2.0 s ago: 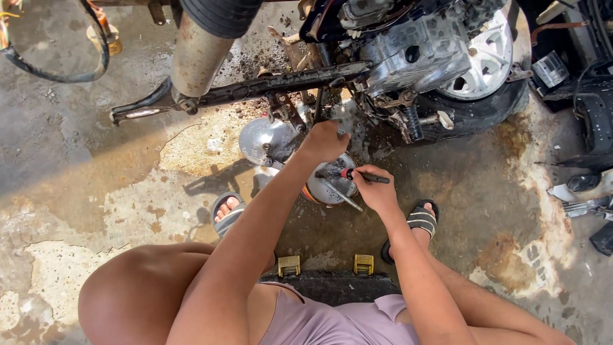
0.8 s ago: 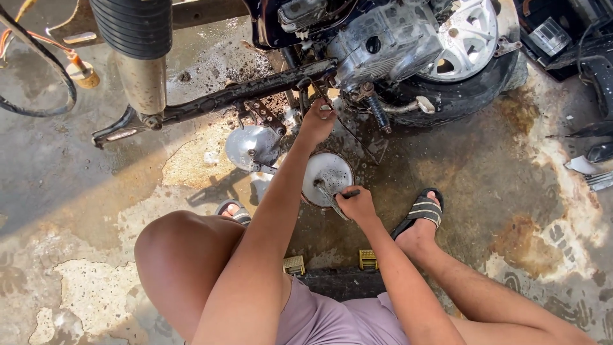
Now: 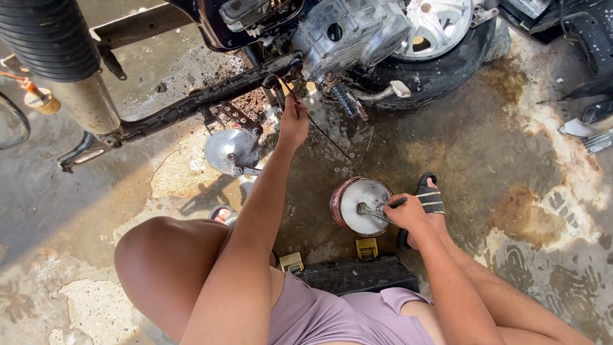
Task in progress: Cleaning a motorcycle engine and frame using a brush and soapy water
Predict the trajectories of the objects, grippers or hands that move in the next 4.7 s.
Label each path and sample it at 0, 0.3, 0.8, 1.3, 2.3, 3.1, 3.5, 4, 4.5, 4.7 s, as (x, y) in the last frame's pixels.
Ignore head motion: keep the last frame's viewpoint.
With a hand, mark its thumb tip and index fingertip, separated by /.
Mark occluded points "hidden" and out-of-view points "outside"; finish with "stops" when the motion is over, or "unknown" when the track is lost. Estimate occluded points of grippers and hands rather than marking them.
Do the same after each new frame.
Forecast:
black detailing brush with red collar: (392, 205) (400, 199) (406, 200) (406, 204) (332, 167) (334, 181) (300, 95) (296, 101) (303, 95) (302, 97)
red tin can of soapy water: (362, 206) (371, 204) (372, 207) (374, 210) (314, 170) stops
paintbrush with pale handle: (375, 214) (387, 208) (394, 212) (390, 214) (328, 181) (322, 193) stops
thin metal brake rod: (319, 127) (296, 157) (270, 146) (271, 151) (271, 151) (271, 151) (269, 154) (269, 147) (272, 137) (273, 136)
left hand: (298, 107)/(303, 104) (285, 117)/(281, 109) (299, 173)/(286, 159) (358, 217)/(348, 217) (308, 189)/(302, 167) (310, 193)/(304, 177) (272, 196)/(270, 175) (273, 172)/(270, 154) (280, 158)/(273, 150) (279, 144)/(274, 138)
right hand: (385, 207)/(385, 210) (393, 202)/(393, 204) (394, 202)/(394, 199) (395, 203)/(395, 200) (328, 164)/(327, 164) (352, 189)/(355, 193) (313, 121)/(312, 111) (309, 122)/(309, 115) (314, 116)/(316, 111) (316, 117)/(317, 112)

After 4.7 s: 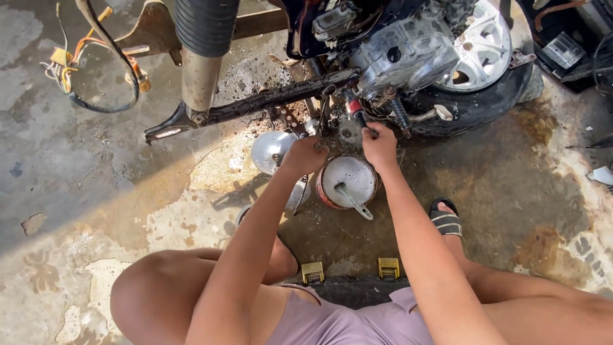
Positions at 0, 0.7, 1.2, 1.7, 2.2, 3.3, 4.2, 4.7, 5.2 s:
black detailing brush with red collar: (355, 109) (349, 114) (350, 115) (380, 136) (388, 138) (377, 140) (382, 135) (393, 139) (384, 136)
thin metal brake rod: (317, 144) (324, 133) (324, 135) (323, 133) (322, 129) (319, 132) (319, 136) (319, 134) (322, 131)
left hand: (327, 150)/(320, 144) (338, 140)/(332, 135) (335, 141)/(331, 136) (335, 143)/(331, 137) (341, 144)/(334, 136) (346, 147)/(340, 139) (345, 149)/(339, 140) (352, 147)/(343, 140) (345, 151)/(339, 143)
right hand: (366, 129)/(366, 125) (358, 137)/(358, 132) (356, 134)/(356, 132) (381, 157)/(379, 155) (389, 160)/(386, 158) (377, 153)/(374, 153) (390, 152)/(389, 157) (398, 159)/(396, 162) (392, 154)/(392, 160)

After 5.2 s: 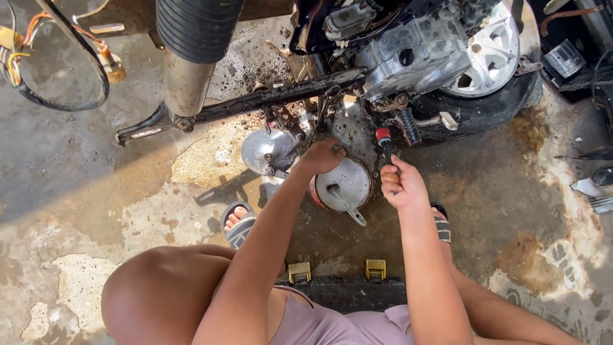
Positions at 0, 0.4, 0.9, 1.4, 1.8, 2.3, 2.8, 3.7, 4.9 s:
black detailing brush with red collar: (384, 138) (381, 133) (390, 129) (360, 137) (365, 114) (365, 115) (351, 115) (353, 113) (367, 121)
right hand: (392, 157)/(391, 164) (389, 148)/(387, 153) (395, 151)/(394, 162) (369, 152)/(370, 157) (367, 128)/(370, 128) (370, 132)/(372, 131) (359, 132)/(360, 131) (362, 133)/(362, 129) (369, 137)/(366, 145)

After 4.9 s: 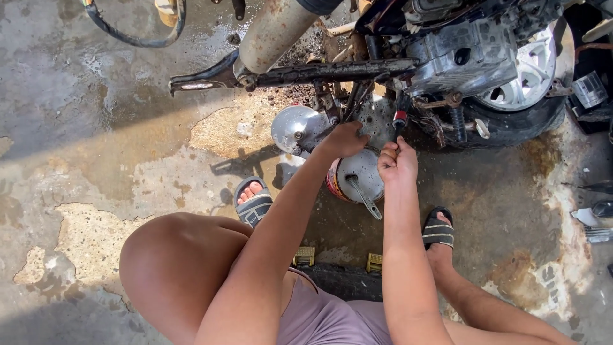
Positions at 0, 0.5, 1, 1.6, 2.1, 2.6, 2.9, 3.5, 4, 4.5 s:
black detailing brush with red collar: (400, 119) (385, 105) (387, 105) (381, 107) (381, 105) (384, 106) (386, 108) (391, 109) (382, 105) (395, 106)
left hand: (367, 134)/(361, 124) (371, 144)/(362, 134) (366, 145)/(359, 135) stops
right hand: (399, 136)/(395, 143) (391, 131)/(388, 125) (390, 132)/(389, 125) (385, 135)/(384, 127) (388, 130)/(386, 122) (391, 133)/(390, 125) (396, 132)/(392, 126) (396, 133)/(395, 125) (388, 130)/(387, 123) (397, 130)/(398, 123)

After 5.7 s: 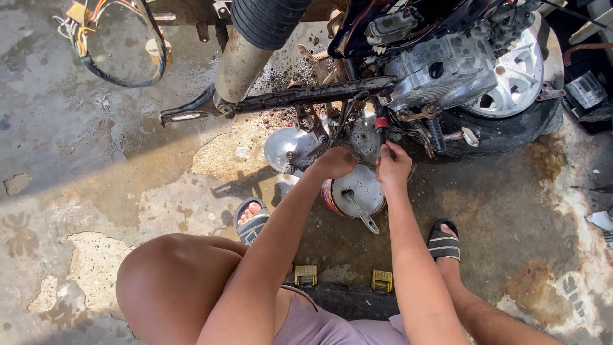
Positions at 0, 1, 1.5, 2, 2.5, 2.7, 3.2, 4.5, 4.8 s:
black detailing brush with red collar: (381, 125) (373, 121) (376, 113) (379, 106) (368, 122) (373, 117) (371, 196) (377, 124) (367, 111)
thin metal brake rod: (341, 127) (337, 131) (339, 129) (340, 128) (341, 128) (342, 129) (339, 137) (323, 149) (327, 145)
left hand: (358, 157)/(352, 149) (354, 157)/(347, 151) (354, 153)/(348, 145) (358, 153)/(351, 143) (356, 156)/(350, 147) (354, 156)/(347, 148) (348, 163)/(341, 149) (344, 176)/(336, 167) (348, 182)/(342, 173)
right hand: (386, 145)/(383, 141) (378, 141)/(378, 136) (385, 140)/(385, 130) (388, 132)/(388, 123) (378, 142)/(378, 135) (383, 142)/(382, 133) (388, 199)/(384, 197) (386, 144)/(381, 135) (378, 134)/(375, 126)

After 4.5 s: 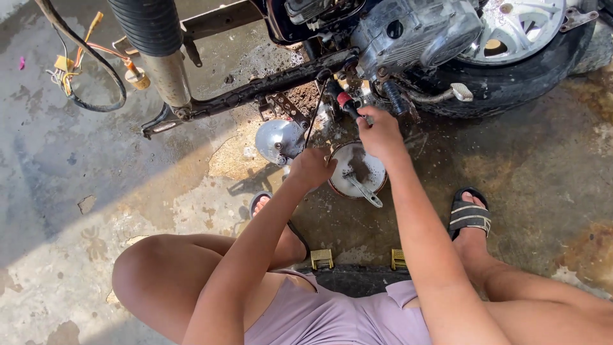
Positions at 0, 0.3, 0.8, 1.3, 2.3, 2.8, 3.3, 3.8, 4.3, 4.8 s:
black detailing brush with red collar: (346, 102) (333, 91) (329, 90) (320, 107) (330, 98) (335, 94) (328, 106) (334, 94) (324, 102) (341, 103)
thin metal brake rod: (308, 137) (306, 133) (302, 131) (307, 129) (307, 126) (311, 126) (311, 124) (312, 122) (309, 124) (309, 126)
left hand: (332, 160)/(327, 152) (331, 165)/(329, 157) (327, 156)/(327, 151) (316, 146)/(319, 141) (313, 143)/(318, 139) (315, 143)/(319, 139) (317, 144)/(320, 140) stops
right hand: (357, 120)/(355, 113) (347, 112)/(347, 104) (340, 115)/(342, 105) (333, 123)/(334, 118) (345, 118)/(346, 111) (349, 117)/(348, 108) (341, 124)/(340, 118) (344, 122)/(344, 112) (337, 125)/(335, 116) (351, 127)/(352, 119)

